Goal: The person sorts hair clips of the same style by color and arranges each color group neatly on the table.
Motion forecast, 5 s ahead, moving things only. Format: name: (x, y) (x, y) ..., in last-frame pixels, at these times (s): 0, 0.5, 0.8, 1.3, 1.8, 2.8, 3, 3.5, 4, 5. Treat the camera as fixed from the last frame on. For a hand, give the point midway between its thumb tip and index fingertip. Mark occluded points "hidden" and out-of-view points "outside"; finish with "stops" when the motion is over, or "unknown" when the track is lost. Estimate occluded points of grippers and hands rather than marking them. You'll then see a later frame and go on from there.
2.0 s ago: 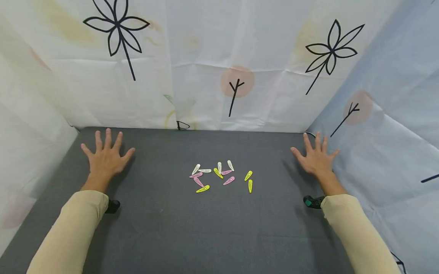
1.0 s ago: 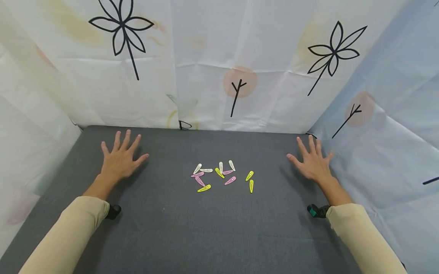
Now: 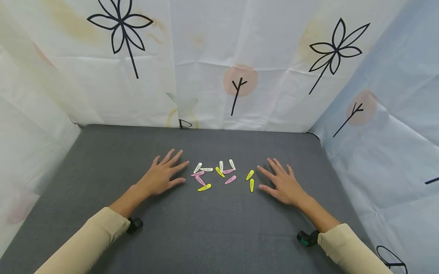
yellow hair clip: (205, 187) (205, 187) (205, 187) (207, 187) (208, 187) (172, 167) (165, 165) stops
left hand: (185, 173) (196, 182) (200, 185) (206, 188) (208, 189) (171, 169) (164, 168) (161, 167) (191, 169) (219, 175)
right hand: (259, 178) (253, 185) (252, 187) stops

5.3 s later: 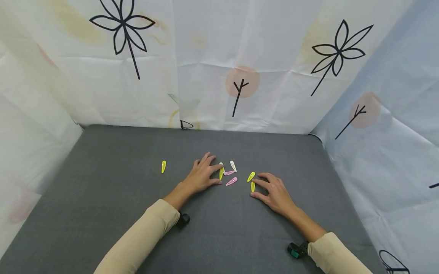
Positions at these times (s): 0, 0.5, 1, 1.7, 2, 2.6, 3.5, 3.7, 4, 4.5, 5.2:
yellow hair clip: (222, 174) (221, 173) (205, 171) (173, 168) stops
yellow hair clip: (253, 186) (253, 186) (253, 186) (252, 187) (250, 185) (207, 168) (183, 167) stops
left hand: (222, 175) (222, 176) (206, 173) (172, 170) stops
right hand: (251, 189) (251, 189) (250, 190) (250, 190) (247, 188) (204, 171) (179, 169) (178, 168) (179, 168) (210, 170) (250, 178)

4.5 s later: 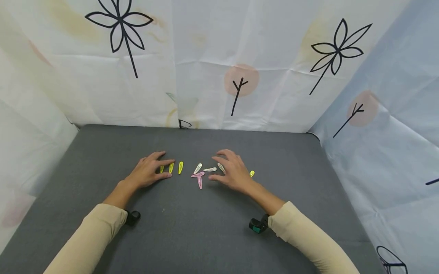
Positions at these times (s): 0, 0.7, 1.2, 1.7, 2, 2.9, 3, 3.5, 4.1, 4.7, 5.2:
yellow hair clip: (252, 174) (251, 176) (250, 175) (231, 164) (212, 162) (188, 168) stops
right hand: (210, 169) (250, 177) (248, 177) (228, 167) (210, 165) (184, 170) (184, 170) (205, 174) (230, 182) stops

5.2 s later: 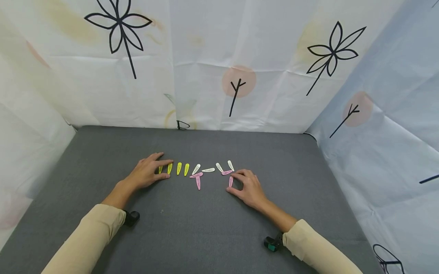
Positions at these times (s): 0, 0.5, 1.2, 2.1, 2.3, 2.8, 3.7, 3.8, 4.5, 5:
pink hair clip: (198, 183) (198, 183) (199, 183) (174, 183) (164, 185) (159, 185) hidden hidden hidden hidden
left hand: (169, 169) (177, 172) (197, 184) (173, 185) (163, 186) (157, 187) (189, 185) (190, 185) (196, 176) (197, 176)

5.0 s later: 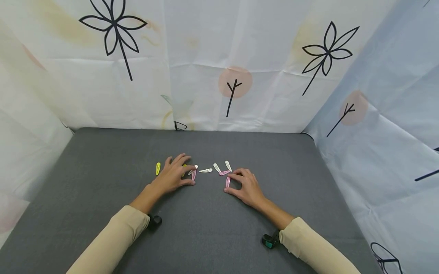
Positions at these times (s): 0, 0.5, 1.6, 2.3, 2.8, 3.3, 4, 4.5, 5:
pink hair clip: (193, 175) (181, 177) hidden (164, 184) stops
pink hair clip: (228, 182) (228, 182) (228, 182) (178, 185) (172, 184) stops
left hand: (194, 177) (180, 180) unknown
right hand: (225, 185) (225, 184) (223, 185) (174, 188) (168, 186) (178, 186) (222, 175) (222, 182) (221, 179)

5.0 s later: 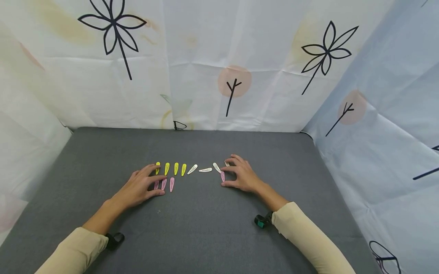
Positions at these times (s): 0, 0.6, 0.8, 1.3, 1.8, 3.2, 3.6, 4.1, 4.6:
pink hair clip: (223, 176) (212, 178) (200, 179) (182, 184) stops
left hand: (163, 186) (163, 186) (163, 186) (163, 186) (163, 186) (164, 186) (164, 186) (169, 184) (187, 170)
right hand: (220, 178) (208, 181) (197, 182) (178, 187) (177, 188) (224, 167) stops

